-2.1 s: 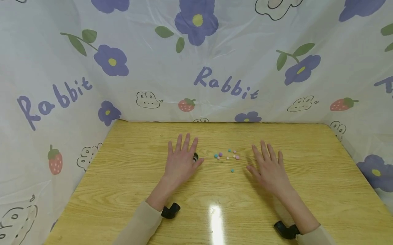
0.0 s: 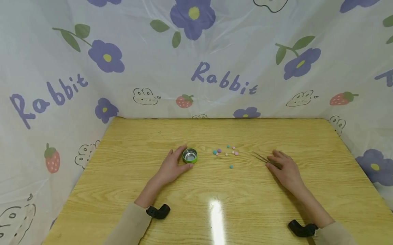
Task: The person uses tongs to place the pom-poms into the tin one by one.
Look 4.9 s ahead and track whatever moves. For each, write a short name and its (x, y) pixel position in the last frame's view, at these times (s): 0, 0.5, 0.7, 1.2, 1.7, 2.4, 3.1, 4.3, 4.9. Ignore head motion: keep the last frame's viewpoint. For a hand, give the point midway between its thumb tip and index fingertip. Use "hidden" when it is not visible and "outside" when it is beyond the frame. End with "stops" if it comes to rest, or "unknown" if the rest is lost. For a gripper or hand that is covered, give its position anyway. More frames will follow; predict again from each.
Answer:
metal tweezers: (265, 160) (264, 159) (264, 159) (263, 158) (259, 154) (252, 156) (248, 166) (243, 170) (242, 171)
right hand: (260, 161) (261, 160) (261, 160) (259, 159) (259, 156) (254, 158) (248, 165) (243, 171) (243, 171)

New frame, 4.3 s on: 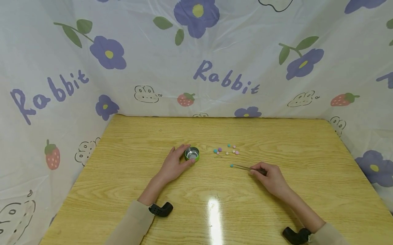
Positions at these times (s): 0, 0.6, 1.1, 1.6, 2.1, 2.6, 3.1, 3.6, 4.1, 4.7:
metal tweezers: (250, 169) (250, 169) (239, 160) (227, 155) (217, 150) (211, 153) (211, 153) (211, 152) (219, 148) (242, 149)
small teal pom-pom: (232, 165) (232, 166) (223, 156) (210, 151) (200, 146) (196, 152) (194, 155) hidden hidden hidden
right hand: (244, 170) (243, 170) (234, 162) (222, 156) (211, 152) (206, 155) (206, 155) (206, 153) (213, 149) (234, 148)

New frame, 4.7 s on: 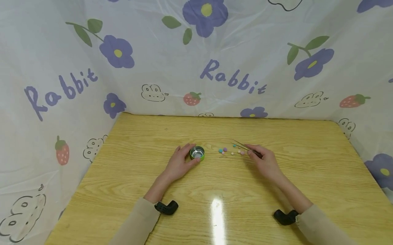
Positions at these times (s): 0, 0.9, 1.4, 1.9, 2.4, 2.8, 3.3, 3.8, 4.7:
metal tweezers: (247, 149) (259, 155) (260, 156) (260, 158) (259, 158) (259, 158) (259, 156) (256, 152) (236, 147)
larger pink pom-pom: (243, 153) (243, 153) (243, 153) (243, 153) (242, 152) (242, 152) (242, 151) (239, 146) (218, 142)
right hand: (240, 148) (253, 154) (254, 156) (254, 158) (253, 158) (253, 158) (253, 156) (250, 153) (230, 147)

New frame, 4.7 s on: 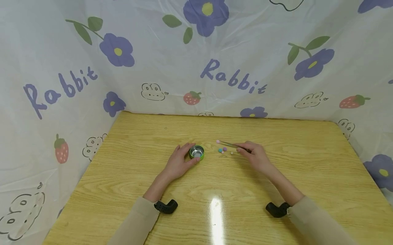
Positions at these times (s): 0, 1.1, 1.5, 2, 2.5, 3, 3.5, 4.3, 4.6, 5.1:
metal tweezers: (235, 146) (218, 151) (218, 151) (219, 151) (229, 152) (241, 152) (249, 151) (255, 155) stops
larger pink pom-pom: (218, 142) (202, 148) (201, 148) hidden hidden hidden hidden hidden hidden hidden
right hand: (229, 147) (213, 151) (213, 151) (214, 152) (224, 152) (235, 152) (241, 151) (249, 154) stops

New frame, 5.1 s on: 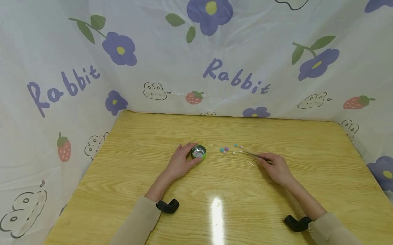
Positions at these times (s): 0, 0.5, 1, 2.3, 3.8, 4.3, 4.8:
metal tweezers: (257, 157) (256, 157) (252, 155) (226, 150) (219, 150) (225, 152) (236, 151)
small cream pom-pom: (241, 152) (240, 152) (236, 150) (208, 146) hidden hidden hidden
right hand: (251, 157) (251, 157) (246, 156) (220, 151) (213, 151) (219, 152) (229, 152)

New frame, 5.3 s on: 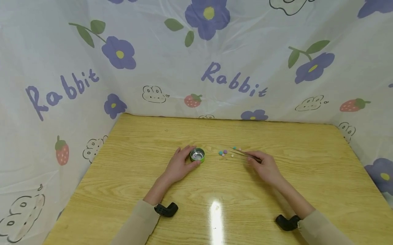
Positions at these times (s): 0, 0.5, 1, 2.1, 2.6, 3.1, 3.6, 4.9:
metal tweezers: (247, 155) (254, 156) (255, 155) (255, 156) (254, 156) (255, 155) (254, 154) (228, 153)
small pale pink pom-pom: (239, 150) (239, 150) (239, 150) (239, 150) (240, 150) (240, 149) (238, 148) (211, 148)
right hand: (239, 155) (248, 155) (250, 155) (249, 155) (249, 155) (249, 155) (247, 154) (222, 153)

